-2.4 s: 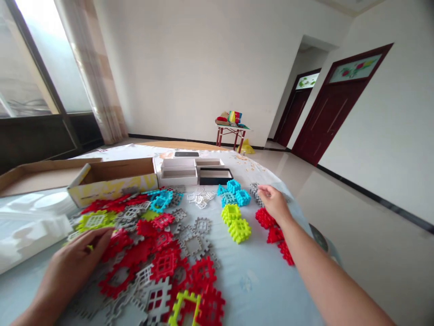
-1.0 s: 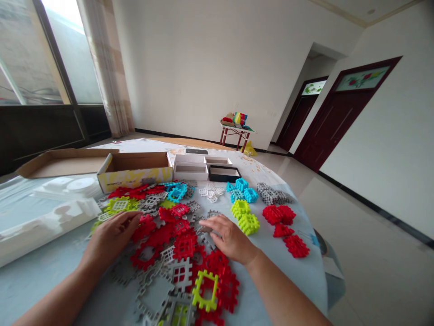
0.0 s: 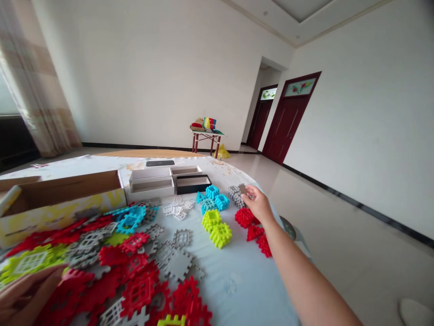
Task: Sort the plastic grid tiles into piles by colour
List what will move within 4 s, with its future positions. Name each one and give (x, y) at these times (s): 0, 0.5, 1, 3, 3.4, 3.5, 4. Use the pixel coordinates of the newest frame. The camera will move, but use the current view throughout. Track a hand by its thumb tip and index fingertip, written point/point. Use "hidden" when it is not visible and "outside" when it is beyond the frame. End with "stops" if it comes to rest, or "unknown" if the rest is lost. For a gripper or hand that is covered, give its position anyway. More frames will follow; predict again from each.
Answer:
grey open-frame tile: (243, 190) (253, 196) (253, 196) hidden hidden hidden hidden
right hand: (243, 196)/(246, 187) (262, 192)/(264, 188) (220, 212)/(218, 207) (262, 185)/(264, 183) (235, 197)/(232, 192) (203, 229)/(199, 223) (134, 316)/(138, 277)

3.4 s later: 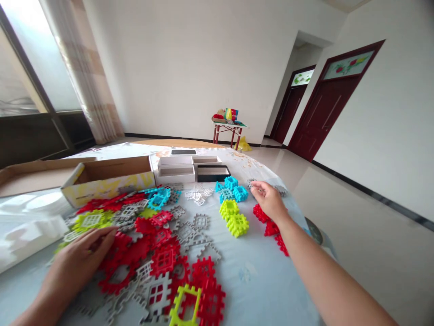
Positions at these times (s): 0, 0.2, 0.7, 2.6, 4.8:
red window-grid tile: (165, 257) (165, 257) (167, 257) (287, 237) hidden
red grid tile: (212, 302) (212, 302) (212, 302) (212, 302) (273, 231)
right hand: (253, 188)/(250, 183) (219, 215)/(216, 209) (159, 276)/(162, 246) (282, 235)/(287, 220) (266, 237)/(268, 215)

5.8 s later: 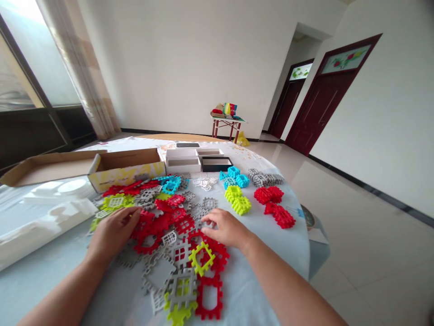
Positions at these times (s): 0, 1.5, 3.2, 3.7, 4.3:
red window-grid tile: (212, 237) (210, 220) (278, 209) (283, 217) (283, 217)
solid lime green tile: (180, 310) (180, 310) (180, 310) (180, 310) (173, 285)
grey open-frame tile: (182, 287) (182, 287) (182, 287) (182, 287) (183, 270)
right hand: (204, 231)/(202, 223) (212, 229)/(208, 207) (270, 208)/(272, 196) (208, 250)/(205, 227) (179, 311)/(171, 247)

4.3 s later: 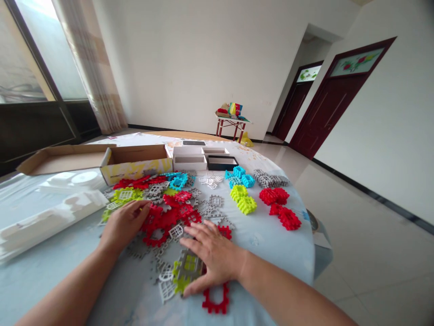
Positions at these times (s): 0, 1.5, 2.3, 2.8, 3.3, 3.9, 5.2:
solid lime green tile: (182, 277) (187, 231) (187, 231) (187, 231) (192, 222) (200, 229) (258, 220)
grey open-frame tile: (191, 264) (190, 223) (190, 223) (195, 218) hidden hidden (197, 219)
left hand: (151, 207)/(151, 205) (166, 210)/(165, 208) stops
right hand: (188, 301)/(180, 240) (252, 222)/(257, 206) (212, 222)/(209, 213) (205, 219)/(196, 214) (197, 226)/(189, 219) (198, 241)/(197, 220) (229, 294)/(213, 230)

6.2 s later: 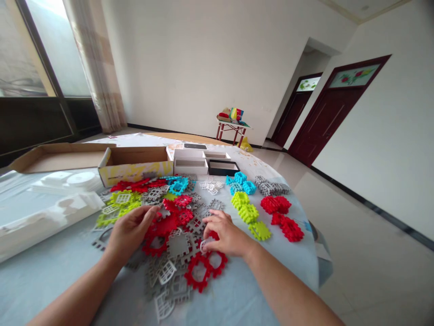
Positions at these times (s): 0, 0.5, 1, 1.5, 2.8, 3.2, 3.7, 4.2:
small white window piece: (206, 244) (213, 186) hidden hidden hidden hidden hidden hidden
white arched window piece: (167, 272) (167, 272) (167, 272) hidden (198, 185) hidden hidden hidden
red grid tile: (221, 235) (221, 235) (221, 235) (221, 235) hidden hidden (224, 236) (221, 226)
left hand: (159, 211)/(159, 212) (162, 216)/(164, 216) (179, 245)/(173, 250) (162, 264)/(160, 271) (204, 183)/(199, 190) (201, 176)/(197, 180) (155, 200)/(152, 199) (156, 206)/(154, 205)
right hand: (203, 253)/(205, 241) (215, 186)/(215, 183) (218, 216)/(215, 212) (221, 227)/(217, 223) (220, 240)/(213, 237) (222, 232)/(215, 231) (220, 254)/(214, 230) (222, 226)/(217, 219)

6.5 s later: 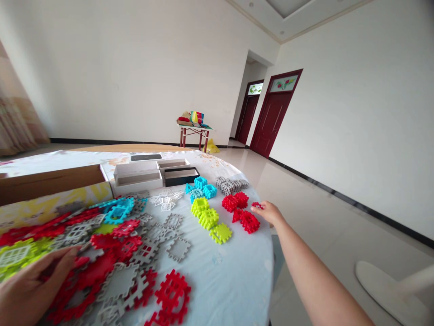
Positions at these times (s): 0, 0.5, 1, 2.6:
red window-grid tile: (173, 290) (173, 290) (173, 290) (201, 232)
right hand: (253, 209)/(258, 207) (254, 205)/(257, 203) (199, 238)/(197, 228) (195, 250)/(191, 221)

